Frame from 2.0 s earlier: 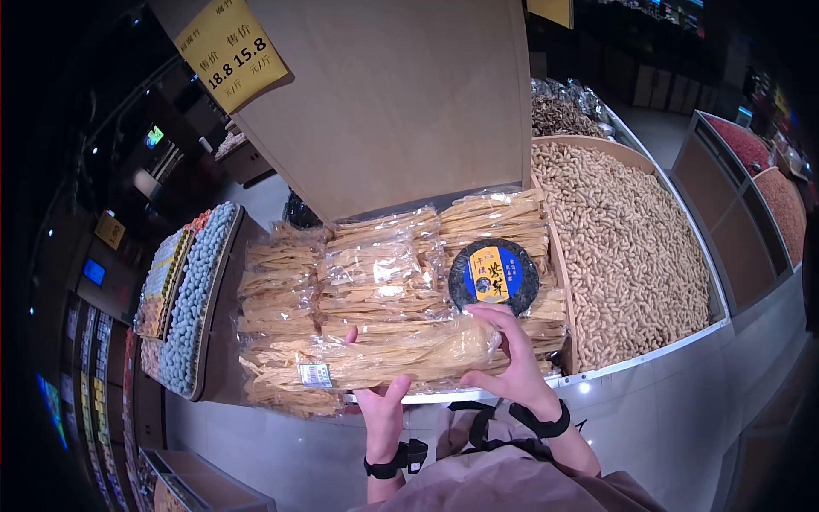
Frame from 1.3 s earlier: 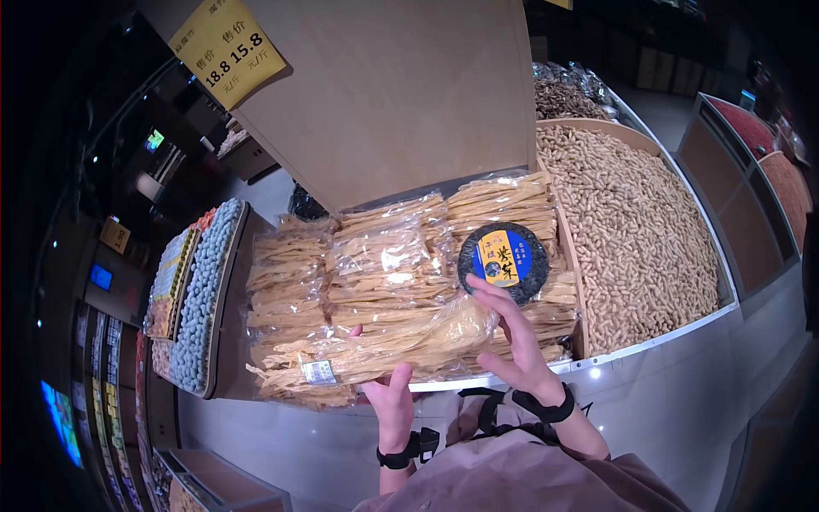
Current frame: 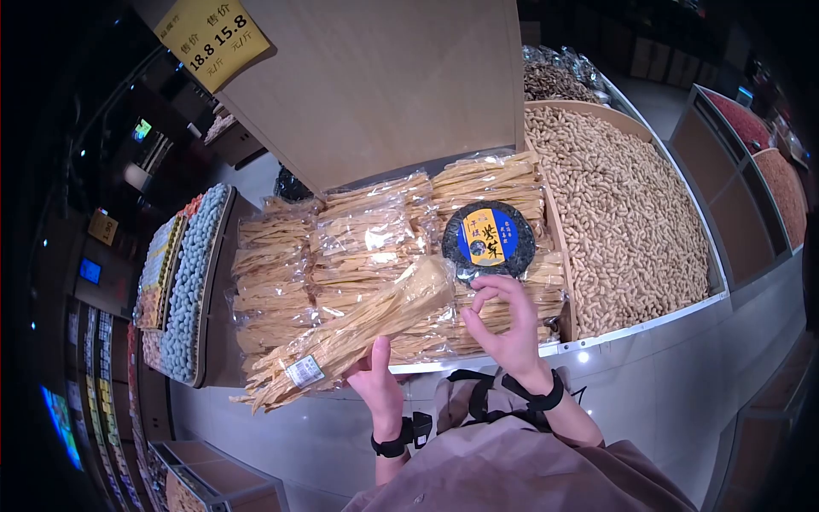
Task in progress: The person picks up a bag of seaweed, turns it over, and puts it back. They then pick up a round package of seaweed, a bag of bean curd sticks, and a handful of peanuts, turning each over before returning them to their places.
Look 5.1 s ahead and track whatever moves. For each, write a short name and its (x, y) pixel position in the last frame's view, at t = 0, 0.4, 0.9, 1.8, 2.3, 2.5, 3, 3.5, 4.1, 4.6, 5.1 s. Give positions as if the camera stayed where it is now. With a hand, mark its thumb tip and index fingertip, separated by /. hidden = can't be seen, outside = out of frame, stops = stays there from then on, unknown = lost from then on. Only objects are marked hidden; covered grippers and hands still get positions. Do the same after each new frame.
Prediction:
bag of dried bean curd sticks: (356, 332) (361, 323) (363, 319) (372, 330) (374, 339) (374, 343) (379, 342) (382, 354) (411, 293) (427, 276) (449, 270)
left hand: (374, 338)/(343, 323) (385, 331)/(357, 315) (392, 325)/(365, 309) (397, 334)/(380, 319) (416, 340)/(372, 316) (418, 343)/(372, 318) (428, 341)/(382, 313) (430, 348)/(397, 307) (419, 339)/(404, 319) (427, 321)/(418, 311) (434, 319)/(425, 306)
right hand: (463, 319)/(477, 279) (457, 309)/(473, 263) (456, 304)/(469, 253) (465, 317)/(474, 256) (449, 337)/(442, 288) (471, 301)/(493, 258) (456, 315)/(463, 268) (442, 346)/(428, 323) (450, 311)/(453, 303) (462, 297)/(461, 291) (446, 323)/(462, 278)

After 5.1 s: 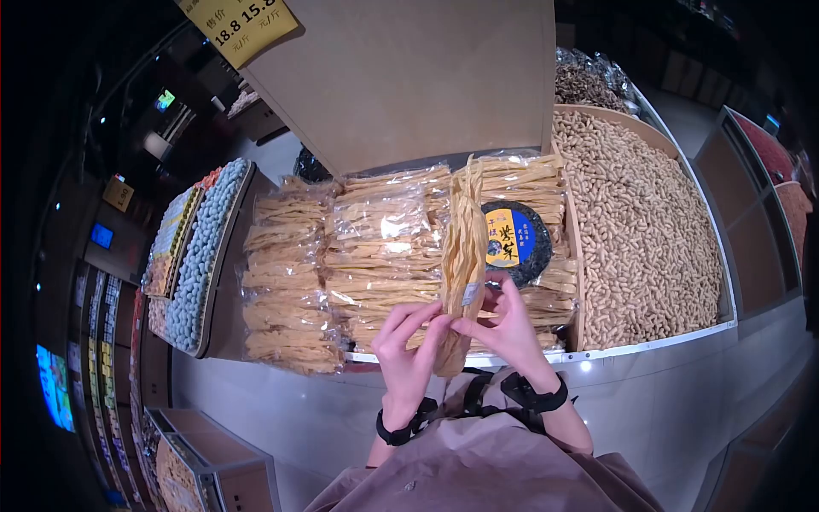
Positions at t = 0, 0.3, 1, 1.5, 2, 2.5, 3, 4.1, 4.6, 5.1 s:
bag of dried bean curd sticks: (462, 270) (478, 265) (486, 267) (497, 274) (508, 275) (513, 289) (514, 293) (512, 317) stops
left hand: (442, 318)/(434, 305) (443, 319)/(434, 292) (442, 325)/(437, 304) (450, 345)/(437, 312) (454, 347)/(437, 310) (436, 342)/(414, 301) (417, 334)/(397, 291) (418, 354)/(414, 326) (422, 356)/(417, 326) (425, 357)/(420, 330)
right hand: (453, 323)/(475, 279) (465, 314)/(475, 264) (455, 300)/(448, 276) (464, 311)/(466, 273) (463, 315)/(482, 277) (480, 306)/(499, 268) (510, 303)/(517, 258) (505, 337)/(512, 285) stops

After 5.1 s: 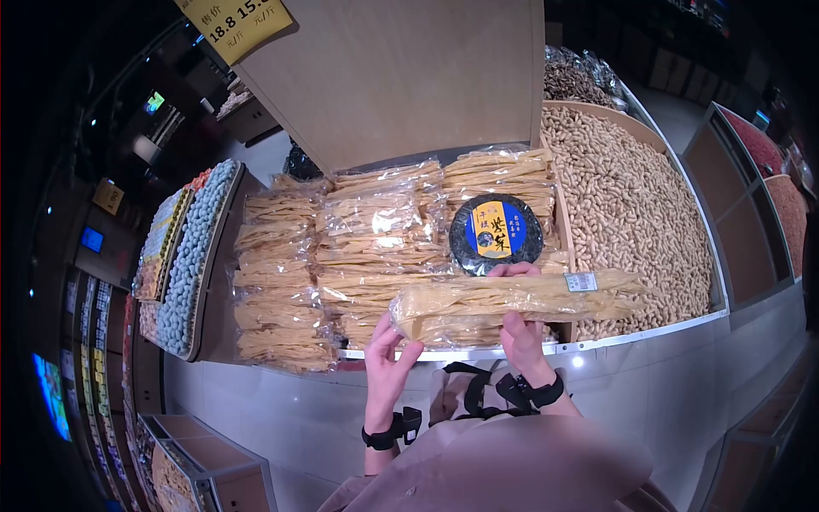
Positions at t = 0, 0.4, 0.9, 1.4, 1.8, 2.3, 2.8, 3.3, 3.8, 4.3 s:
bag of dried bean curd sticks: (512, 298) (514, 295) (516, 292) (529, 295) (502, 306) (454, 315) (281, 291) stops
left hand: (422, 345)/(416, 319) (423, 342)/(416, 317) (428, 336)/(418, 304) (445, 328)/(422, 283) (451, 341)/(437, 297) (404, 337)/(392, 302) (251, 307)/(246, 287) (247, 297)/(248, 279) (301, 304)/(299, 281) (352, 312)/(351, 284)
right hand: (503, 315)/(508, 268) (505, 312)/(510, 265) (504, 304)/(515, 257) (472, 319)/(485, 259) (452, 340)/(452, 299) (399, 333)/(393, 294) (323, 324)/(335, 309) (310, 338)/(325, 324) (323, 332)/(338, 316) (393, 339)/(415, 321)

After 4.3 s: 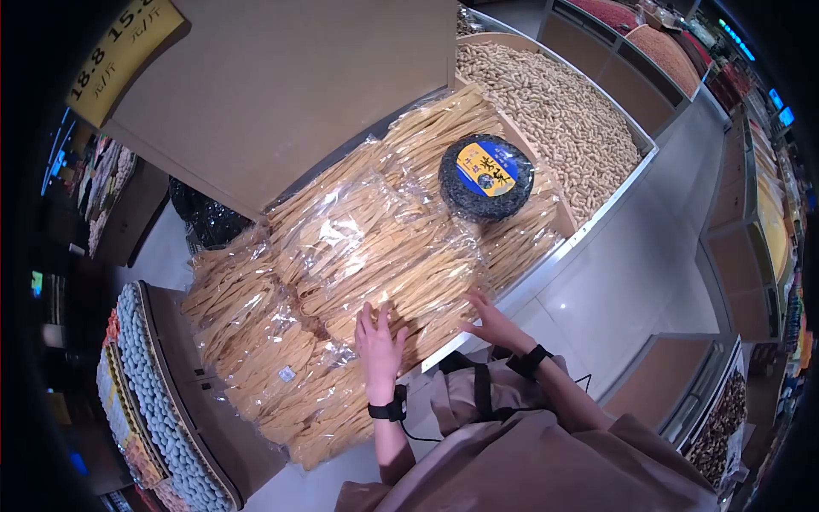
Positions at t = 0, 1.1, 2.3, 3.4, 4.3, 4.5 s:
left hand: (404, 331)/(383, 305) (608, 252)/(603, 238) (590, 179)/(575, 186) (575, 154)/(579, 151) (577, 142)/(581, 139) (582, 139)/(584, 137)
right hand: (460, 326)/(464, 296) (638, 259)/(635, 246) (613, 169)/(604, 171) (597, 137)/(589, 143) (618, 128)/(607, 124) (625, 122)/(614, 115)

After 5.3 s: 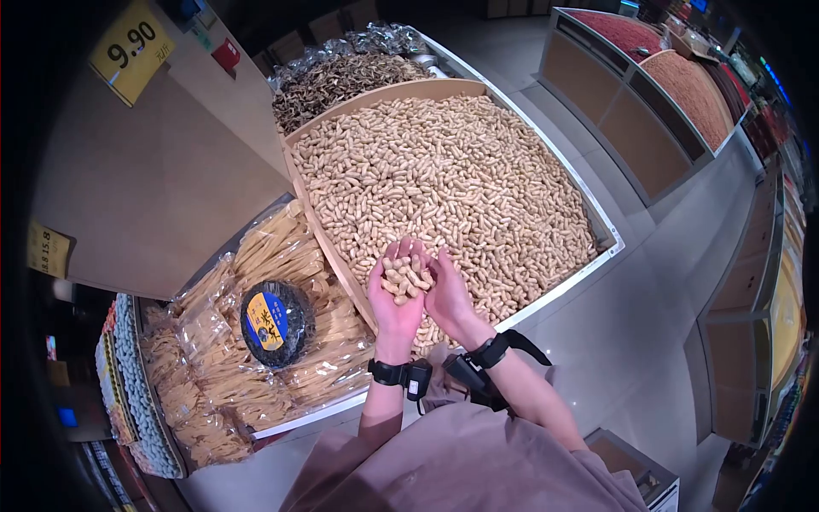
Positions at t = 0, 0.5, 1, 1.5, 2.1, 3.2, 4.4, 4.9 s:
handful of peanuts in shells: (406, 278) (405, 280) (419, 284) (429, 277) (426, 279) (428, 279) (420, 273) (418, 276)
left hand: (380, 260)/(392, 244) (377, 260)/(389, 247) (385, 260)/(390, 244) (390, 263)/(394, 251) (396, 271)/(407, 259) (394, 268)/(408, 255) (386, 267)/(395, 251) (384, 265)/(394, 250)
right hand: (443, 250)/(414, 253) (437, 262)/(417, 259) (435, 265)/(415, 259) (450, 258)/(429, 254) (452, 253)/(433, 252) (448, 257)/(424, 249) stops

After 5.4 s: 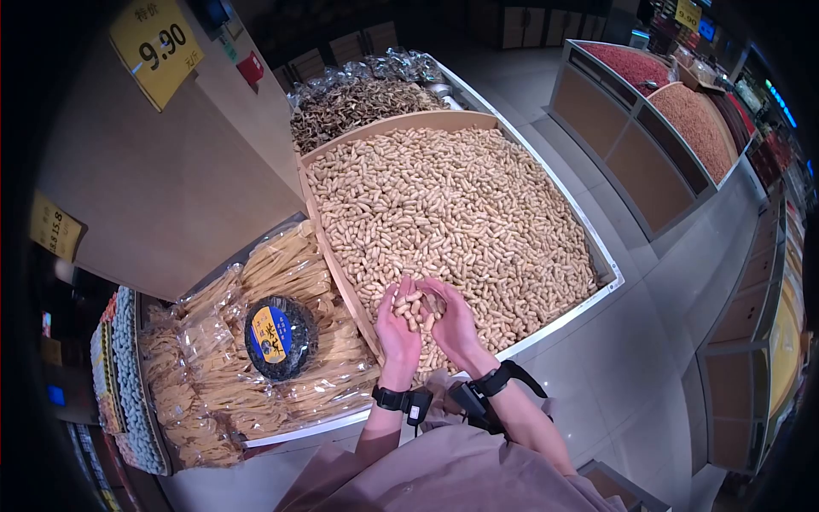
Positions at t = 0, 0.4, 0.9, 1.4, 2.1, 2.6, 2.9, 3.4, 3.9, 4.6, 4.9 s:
round seaweed package with blue and yellow label: (279, 337) (279, 337) (279, 337) (279, 337) (279, 337) (279, 337) (279, 337) (279, 341) (351, 331) (389, 310) (388, 323)
left hand: (386, 296)/(395, 284) (381, 296)/(389, 284) (383, 297)/(388, 287) (387, 301)/(388, 291) (415, 331)/(419, 324) (363, 359)/(365, 352) (297, 374)/(304, 373) (286, 370)/(293, 362) (375, 401)/(352, 377) (401, 385)/(375, 353) (360, 395)/(359, 360)
right hand: (447, 286)/(427, 281) (443, 290)/(424, 284) (442, 291)/(424, 286) (440, 296)/(418, 290) (454, 301)/(444, 296) (416, 316)/(412, 323) (414, 327)/(412, 334) (401, 333)/(398, 341) (336, 402)/(365, 413) (414, 338)/(429, 324) (435, 335)/(457, 277)

